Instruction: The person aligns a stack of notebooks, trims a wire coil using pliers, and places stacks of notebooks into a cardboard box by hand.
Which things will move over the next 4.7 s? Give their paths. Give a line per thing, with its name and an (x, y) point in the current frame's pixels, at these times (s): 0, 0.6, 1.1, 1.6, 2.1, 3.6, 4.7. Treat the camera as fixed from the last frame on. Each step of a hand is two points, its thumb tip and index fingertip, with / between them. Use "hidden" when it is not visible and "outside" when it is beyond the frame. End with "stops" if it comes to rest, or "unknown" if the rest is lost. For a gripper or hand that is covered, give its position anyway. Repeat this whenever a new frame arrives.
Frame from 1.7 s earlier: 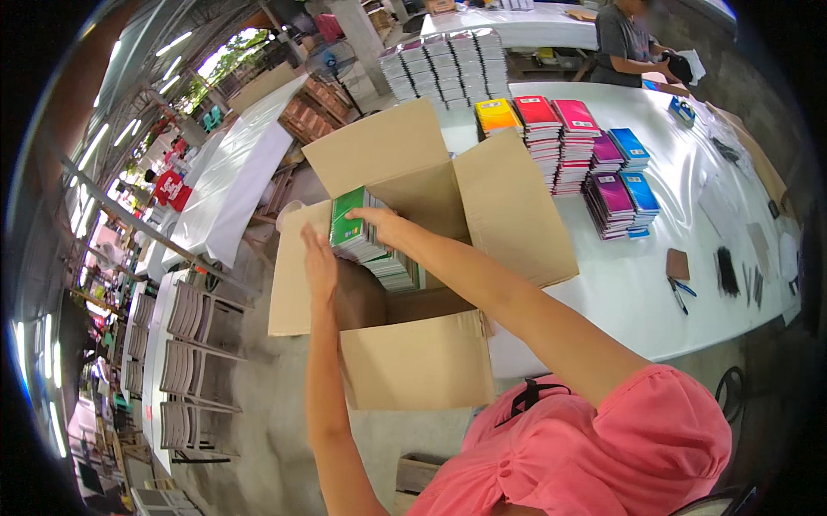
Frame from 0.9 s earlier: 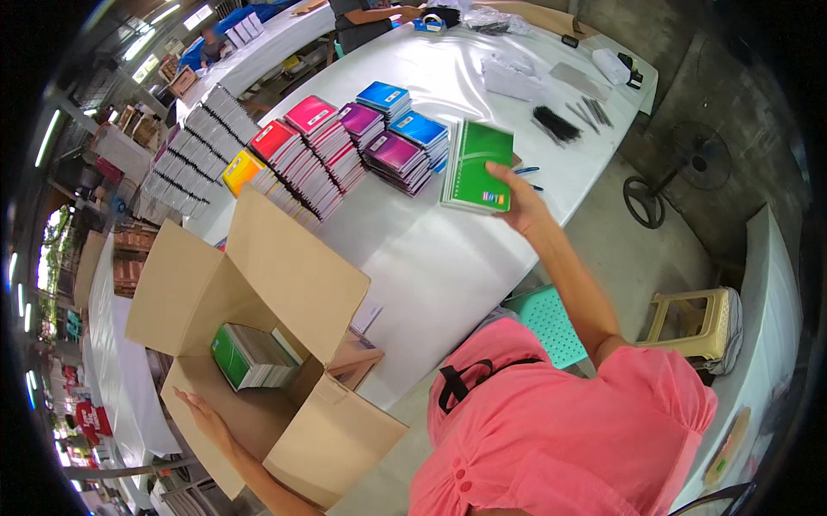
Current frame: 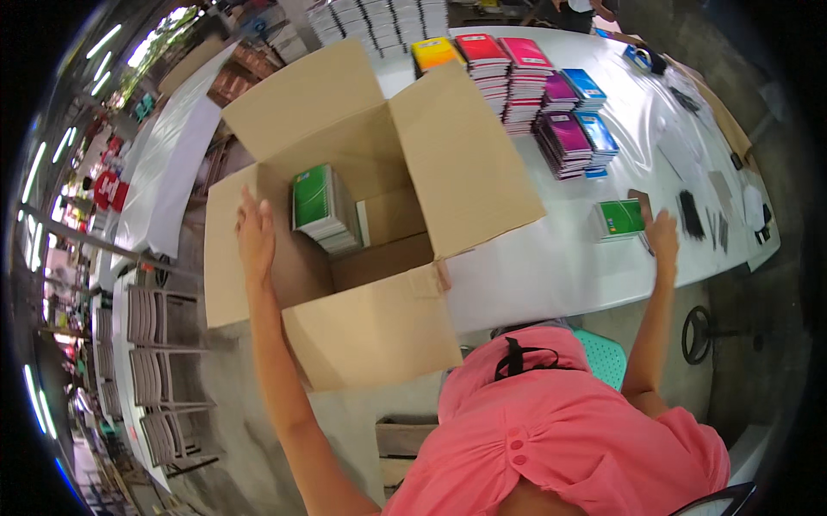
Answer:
left hand: (267, 200)/(246, 184) (274, 198)/(246, 182) (281, 208)/(251, 184) (281, 212)/(257, 184) (281, 216)/(263, 185) (281, 219)/(271, 193) (282, 212)/(265, 184)
right hand: (645, 210)/(662, 212) (301, 205)/(332, 190) (308, 207)/(335, 198) (313, 209)/(340, 202) (300, 207)/(325, 202) (312, 209)/(335, 208) (299, 197)/(319, 190)

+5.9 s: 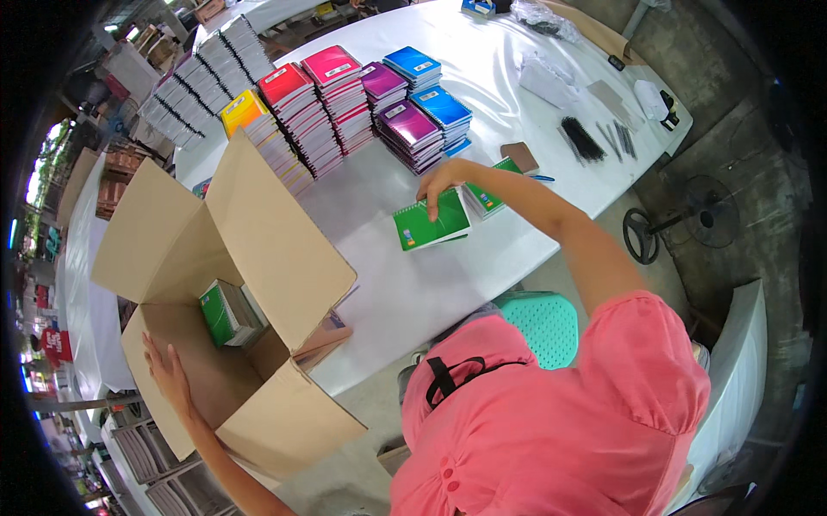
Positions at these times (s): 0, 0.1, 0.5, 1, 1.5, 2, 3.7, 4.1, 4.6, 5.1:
open cardboard box: (226, 316) (229, 314) (230, 309) (230, 311) (244, 320) (239, 324) (238, 327) (248, 313) (237, 305) (239, 306)
stack of green notebooks: (430, 221) (439, 218) (456, 210) (448, 216) (435, 233) stops
stack of green notebooks: (225, 313) (225, 313) (225, 313) (225, 313) (225, 313) (232, 312) (222, 318) (184, 311) (459, 162) (451, 206)
left hand: (168, 345)/(143, 332) (169, 345)/(144, 330) (173, 346)/(147, 330) (175, 345)/(152, 328) (173, 349)/(143, 333) (179, 351)/(146, 336) (185, 354)/(154, 331) (185, 334)/(154, 312) (179, 344)/(153, 322) (177, 351)/(153, 327)
right hand: (430, 216)/(424, 210) (441, 219)/(430, 218) (455, 213)/(436, 215) (478, 215)/(446, 196) (162, 319)/(164, 294) (215, 320)/(233, 296) (202, 321)/(228, 310) (170, 301)/(187, 295) (466, 166)/(446, 154) (451, 209)/(448, 201)

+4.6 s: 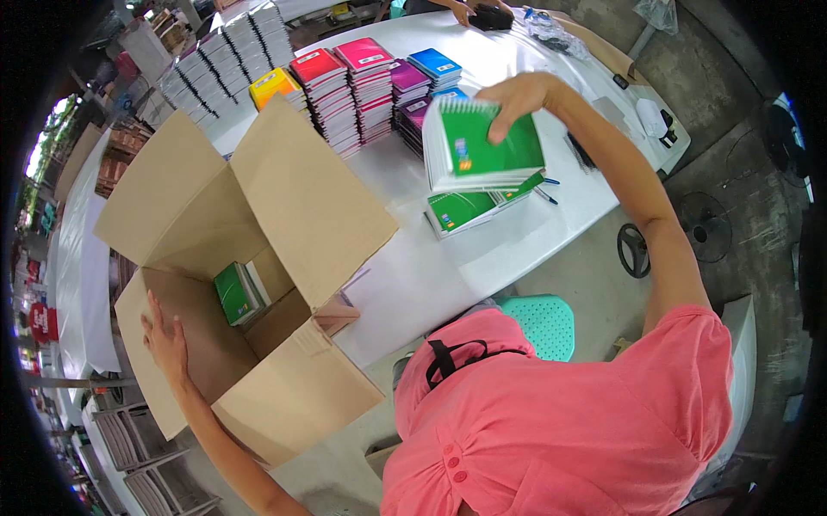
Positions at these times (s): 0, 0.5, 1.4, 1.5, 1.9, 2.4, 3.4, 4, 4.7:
open cardboard box: (239, 284) (240, 285) (249, 280) (242, 291) (232, 303) (235, 303) (245, 282) (229, 292) (220, 285)
stack of green notebooks: (485, 144) (462, 197) stops
stack of green notebooks: (238, 293) (238, 293) (238, 293) (238, 293) (230, 302) (231, 301) (231, 288) (159, 210) (521, 166)
right hand: (489, 149)/(467, 142) (461, 201)/(457, 195) (217, 271)/(230, 265) (228, 276)/(240, 271) (241, 267)/(250, 266) (244, 273)/(249, 272) (223, 301)/(222, 295) (151, 203)/(158, 188) (514, 149)/(523, 154)

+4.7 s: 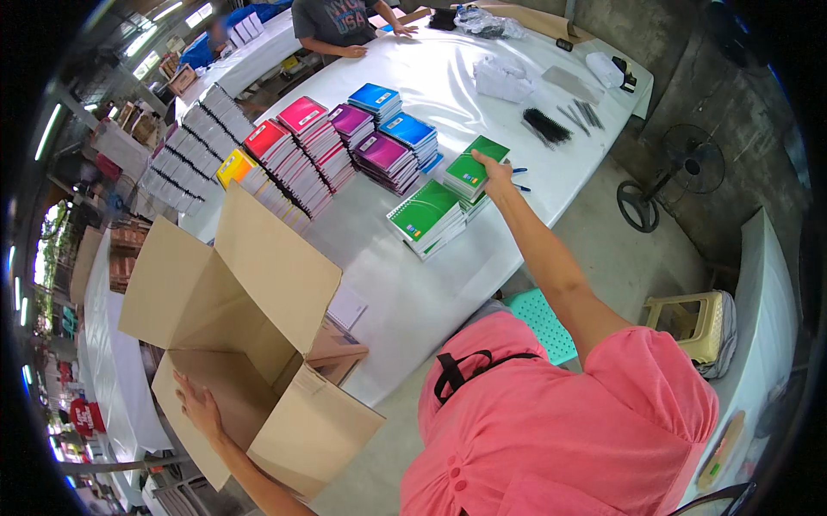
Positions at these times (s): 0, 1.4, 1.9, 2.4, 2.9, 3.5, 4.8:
open cardboard box: (243, 346) (246, 341) (246, 341) (246, 343) (247, 339) (242, 346) (121, 273)
thin bunch of green notebooks: hidden (482, 170) (468, 162) (435, 185) (425, 201) stops
left hand: (204, 388)/(174, 367) (204, 387)/(176, 367) (205, 389)/(183, 367) (205, 389)/(186, 368) (205, 389)/(187, 368) (200, 389)/(181, 372) (159, 349)/(144, 316)
right hand: (476, 149)/(488, 150) (501, 155)/(511, 155) (482, 143)/(488, 144) (457, 158)/(467, 154) (500, 142)/(509, 144) (490, 163)/(503, 152) (508, 186)/(505, 181)

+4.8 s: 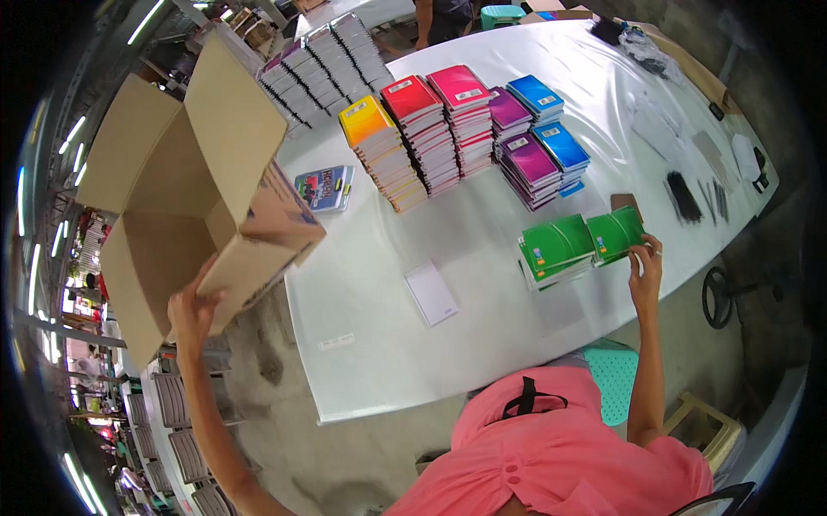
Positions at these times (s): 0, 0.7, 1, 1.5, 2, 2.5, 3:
open cardboard box: (194, 206) (282, 136) (291, 149) stops
left hand: (220, 296)/(212, 257) (266, 172)/(262, 142) (283, 139)/(262, 114) (357, 443)/(410, 401) (485, 389)/(482, 331) (522, 325)/(491, 317) (516, 317)/(488, 308)
right hand: (633, 255)/(633, 249) (666, 312)/(666, 309) (665, 285)/(664, 278) (655, 279)/(653, 274) (648, 248)/(648, 241) (645, 253)/(645, 245) (634, 250)/(636, 246)

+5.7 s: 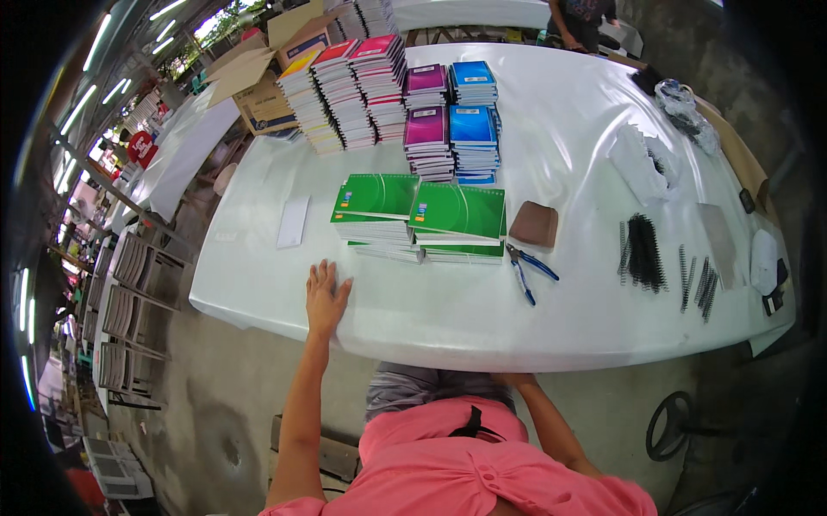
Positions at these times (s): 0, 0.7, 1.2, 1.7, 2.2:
stack of green notebooks: (459, 248) (459, 248) (467, 248) (498, 223) (503, 220)
stack of green notebooks: (384, 244) (384, 244) (384, 242) (416, 225) (425, 228)
stack of green notebooks: (376, 221) (376, 221) (384, 220) (414, 200) (424, 204)
stack of green notebooks: (457, 214) (457, 214) (469, 216) (501, 184) (506, 186)
thin bunch of green notebooks: (376, 196) (376, 196) (386, 197) (415, 173) (423, 178)
blue-handled pliers: (525, 267) (527, 261) (551, 250) (551, 250) (548, 243)
left hand: (348, 282)/(331, 265) (375, 266)/(352, 234) (383, 269)/(372, 241) (408, 245)/(393, 229) (305, 227)/(300, 213)
right hand: (485, 371)/(487, 360) (523, 286)/(527, 276) (490, 275)/(505, 261) (514, 239)/(522, 222) (545, 273)/(548, 262)

